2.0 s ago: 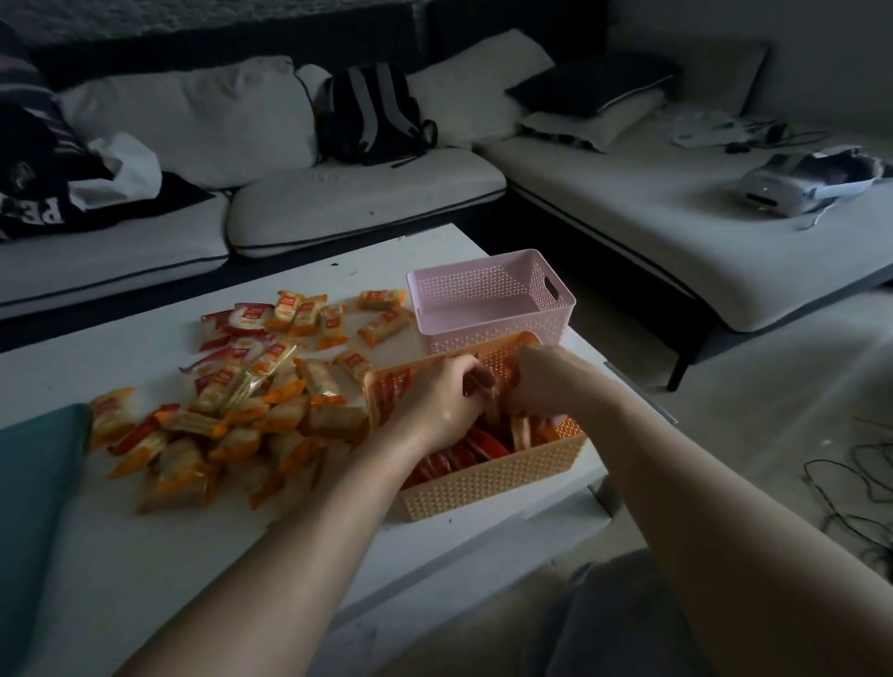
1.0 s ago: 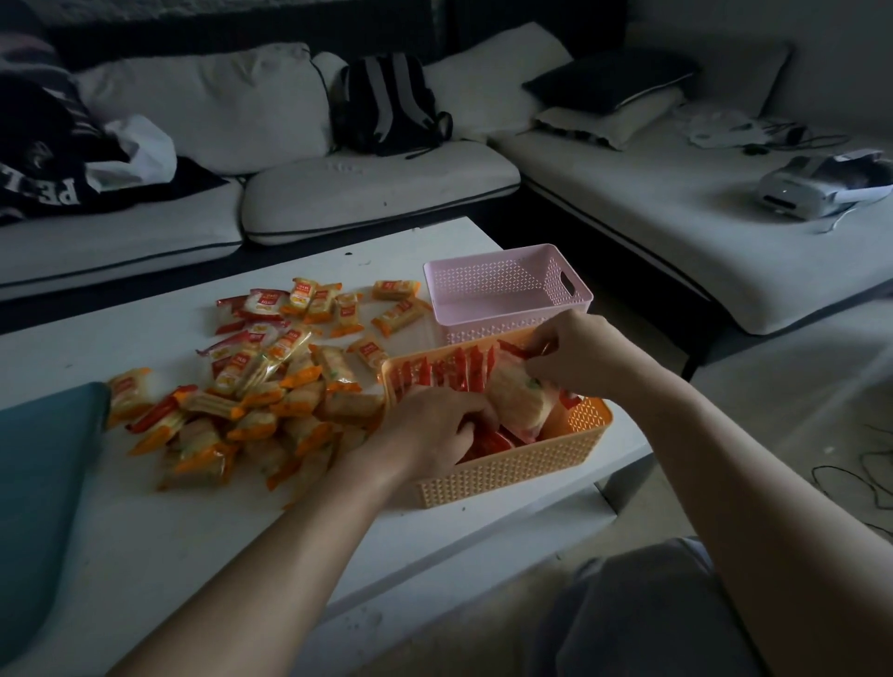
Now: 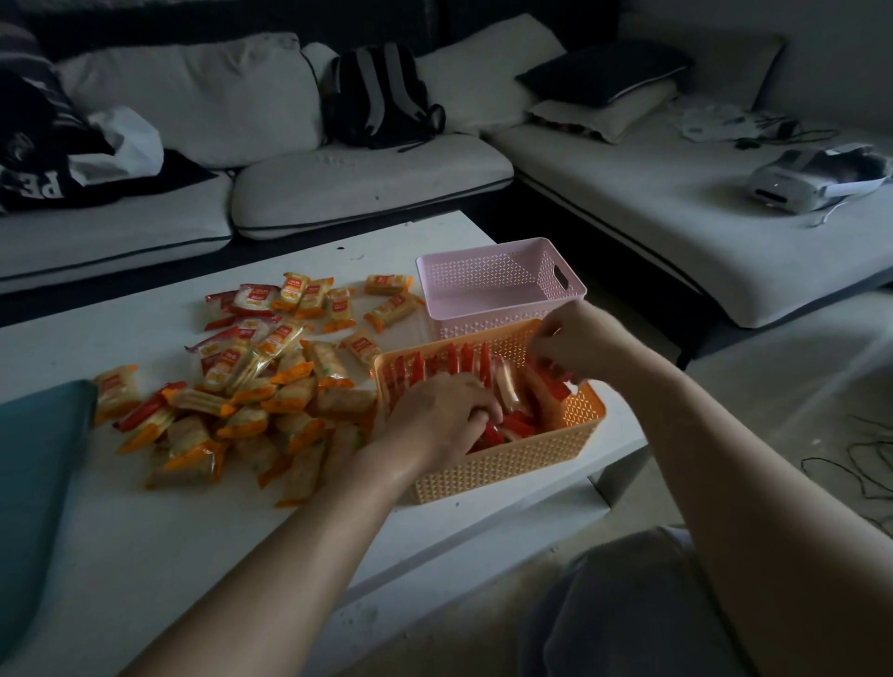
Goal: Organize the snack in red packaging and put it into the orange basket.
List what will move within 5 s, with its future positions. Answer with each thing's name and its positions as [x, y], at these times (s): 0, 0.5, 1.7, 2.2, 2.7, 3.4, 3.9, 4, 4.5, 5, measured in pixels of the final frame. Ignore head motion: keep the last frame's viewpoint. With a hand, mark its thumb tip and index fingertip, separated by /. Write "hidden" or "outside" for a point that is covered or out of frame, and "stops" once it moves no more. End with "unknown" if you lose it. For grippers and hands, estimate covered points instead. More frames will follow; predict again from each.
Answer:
red-wrapped rice cracker: [546, 395] [544, 398] [523, 352] [539, 374] hidden hidden hidden hidden hidden hidden
red-wrapped rice cracker: hidden hidden hidden hidden hidden hidden [513, 346] [510, 335] [506, 363] hidden
red-wrapped rice cracker: hidden hidden hidden hidden hidden hidden [542, 376] [542, 376] [542, 376] [535, 357]
left hand: [489, 404]/[503, 415] [484, 406]/[508, 416] [519, 363]/[516, 344] [500, 424]/[526, 407] [493, 401]/[512, 392] [492, 406]/[519, 419] [520, 347]/[502, 330] [524, 346]/[502, 336] [492, 362]/[517, 334] [491, 369]/[513, 328]
right hand: [540, 352]/[537, 357] [513, 353]/[526, 357] [533, 337]/[514, 356] [526, 352]/[531, 355] [518, 408]/[524, 413] [539, 375]/[542, 357] [532, 316]/[514, 316] [523, 306]/[518, 302] [533, 338]/[532, 345] [552, 345]/[558, 342]

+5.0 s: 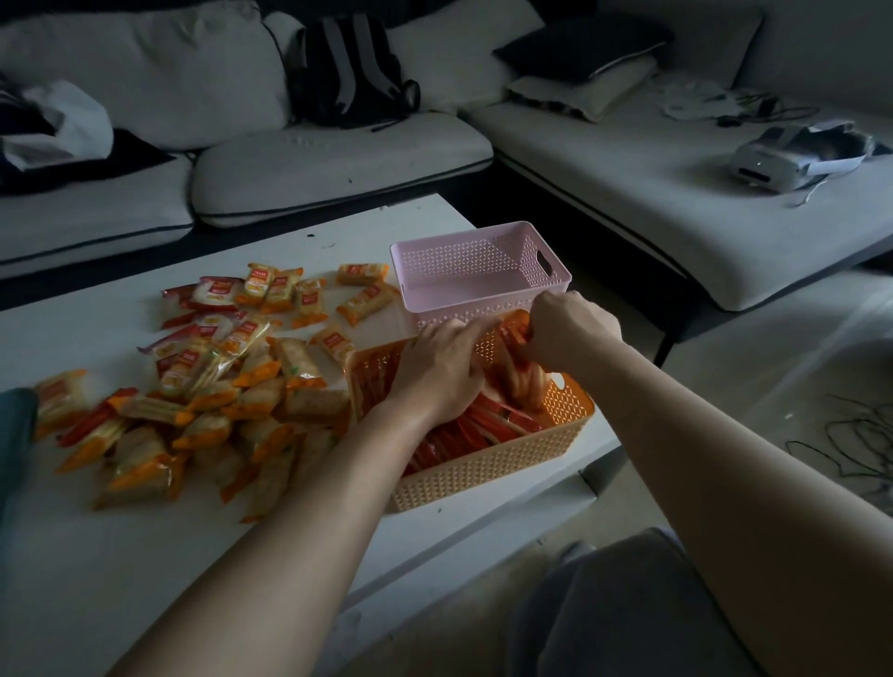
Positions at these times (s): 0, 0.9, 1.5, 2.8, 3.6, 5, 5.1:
red-wrapped rice cracker: [519, 353] [519, 320] [509, 364] hidden hidden hidden hidden
bunch of red-wrapped rice crackers: [95, 417] [95, 417] [95, 417] [95, 417] [30, 388] [164, 359] [155, 360]
red-wrapped rice cracker: [216, 292] [216, 292] [216, 292] [216, 292] [216, 292] [213, 313] [214, 313]
pile of orange-wrapped snacks: [218, 416] [218, 416] [218, 416] [210, 412] [193, 432] stops
left hand: [473, 364]/[495, 320] [471, 358]/[484, 362] [481, 353]/[500, 350] [155, 474]/[175, 447] [8, 385]/[20, 397] [164, 335]/[157, 343] [158, 332]/[158, 344]
right hand: [537, 337]/[543, 334] [530, 292]/[524, 280] [508, 350]/[529, 368] [204, 468]/[210, 439] [161, 347]/[144, 322] [200, 350]/[208, 295] [205, 351]/[216, 299]

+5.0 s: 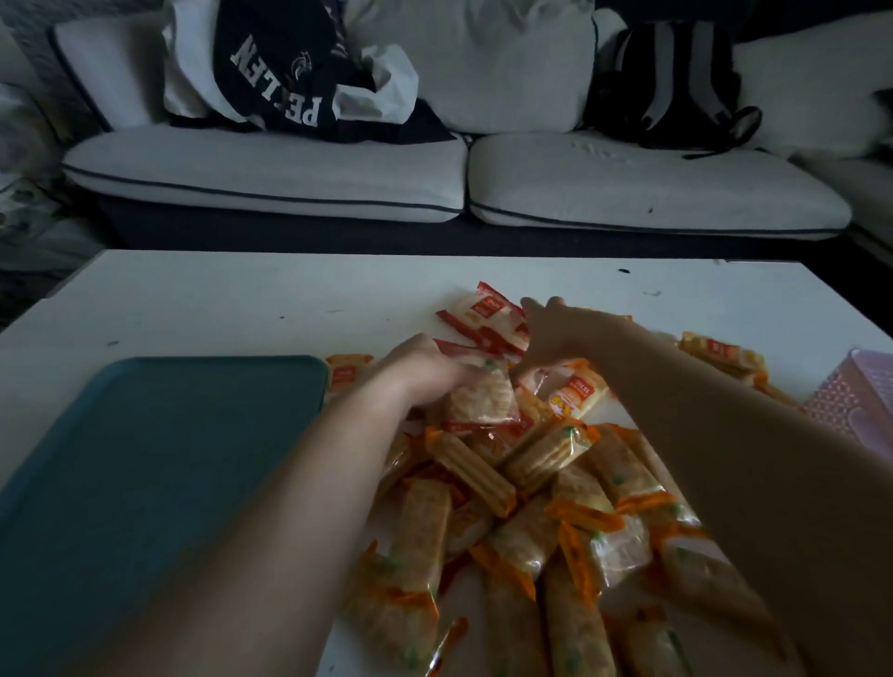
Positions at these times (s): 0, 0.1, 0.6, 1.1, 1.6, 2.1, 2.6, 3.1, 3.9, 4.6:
bunch of red-wrapped rice crackers: [479, 391] [477, 394] [481, 368] [512, 384] [439, 332] outside outside outside outside outside
red-wrapped rice cracker: [513, 336] [513, 336] [541, 278] [563, 270] [594, 259] outside outside outside outside outside
red-wrapped rice cracker: [477, 311] [477, 311] [477, 311] [473, 310] [579, 273] hidden hidden hidden hidden hidden
left hand: [504, 368]/[475, 367] [525, 375]/[474, 367] [513, 370]/[487, 343] [535, 377]/[509, 348] [494, 321]/[444, 308] outside outside outside outside outside
right hand: [505, 387]/[518, 312] [511, 390]/[524, 321] [503, 285]/[546, 265] [467, 323]/[485, 305] [581, 240]/[593, 251] outside outside outside outside outside

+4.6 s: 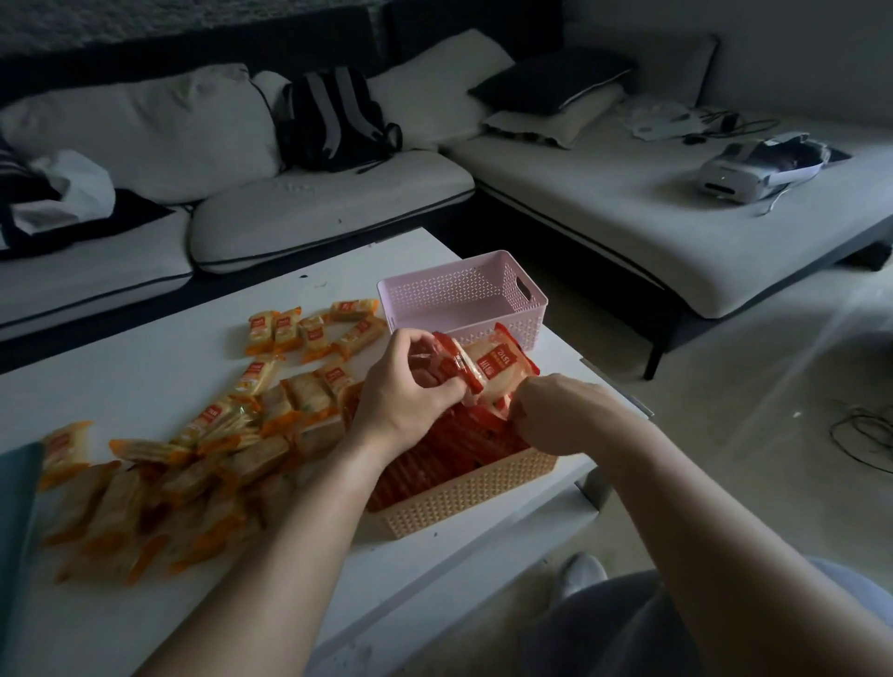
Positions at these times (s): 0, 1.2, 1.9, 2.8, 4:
bunch of red-wrapped rice crackers: [444, 366] [401, 393] stops
red-wrapped rice cracker: [500, 363] [500, 363] [500, 363] [504, 355] [513, 378]
left hand: [468, 385]/[439, 349] [516, 416]/[533, 405] [503, 398]/[518, 407] [500, 363]/[485, 327] [490, 370]/[506, 362]
right hand: [517, 413]/[516, 422] [572, 351]/[538, 367] [534, 362]/[526, 351] [536, 319]/[534, 334] [522, 377]/[547, 384]

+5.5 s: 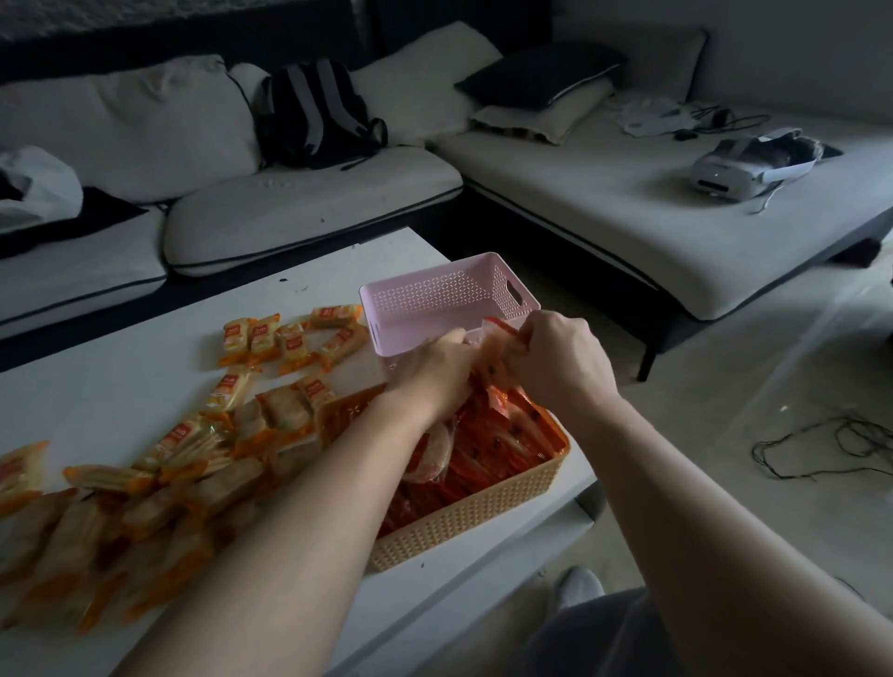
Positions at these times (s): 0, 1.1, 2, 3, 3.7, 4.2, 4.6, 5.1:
orange plastic basket: [445, 468] [445, 468] [445, 468] [445, 468] [445, 468] [445, 468] [393, 480] [241, 485]
bunch of red-wrapped rice crackers: [430, 449] [418, 447] [560, 367] [507, 417] [488, 412] hidden hidden hidden
left hand: [468, 374]/[481, 363] [429, 458]/[415, 399] [534, 426]/[547, 412] [485, 408]/[503, 408] [474, 386]/[485, 370] [470, 396]/[469, 361] [309, 443]/[277, 434] [213, 424]/[232, 454]
right hand: [510, 337]/[525, 339] [456, 380]/[453, 390] [577, 328]/[563, 326] [532, 390]/[526, 394] [518, 393]/[513, 373] [476, 401]/[469, 408] [462, 397]/[487, 363] [420, 311]/[433, 300]

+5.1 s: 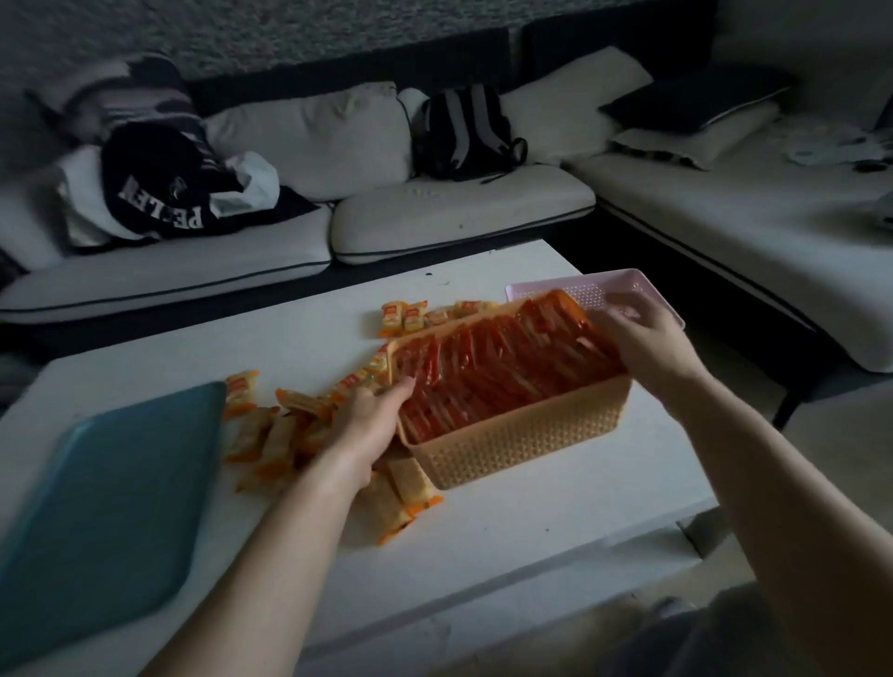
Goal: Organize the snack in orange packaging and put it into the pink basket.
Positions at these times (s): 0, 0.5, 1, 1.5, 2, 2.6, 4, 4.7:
orange plastic basket: [509, 388] [389, 299] [536, 243] [563, 283] [507, 312] [546, 311] [479, 324] [479, 324]
pink plastic basket: [600, 300] [595, 324] [601, 365] [619, 359] [570, 389] [600, 388] [514, 403] [514, 403]
left hand: [417, 368]/[413, 398] [318, 336]/[324, 351] [475, 266]/[473, 282] [517, 288]/[508, 302] [454, 324]/[448, 334] [482, 323]/[482, 336] [257, 522]/[278, 483] [250, 435]/[242, 451]
right hand: [593, 305]/[598, 299] [518, 357]/[537, 339] [541, 384]/[545, 387] [550, 382]/[553, 383] [484, 426]/[498, 431] [518, 399]/[509, 394] [338, 476]/[313, 413] [333, 476]/[352, 396]

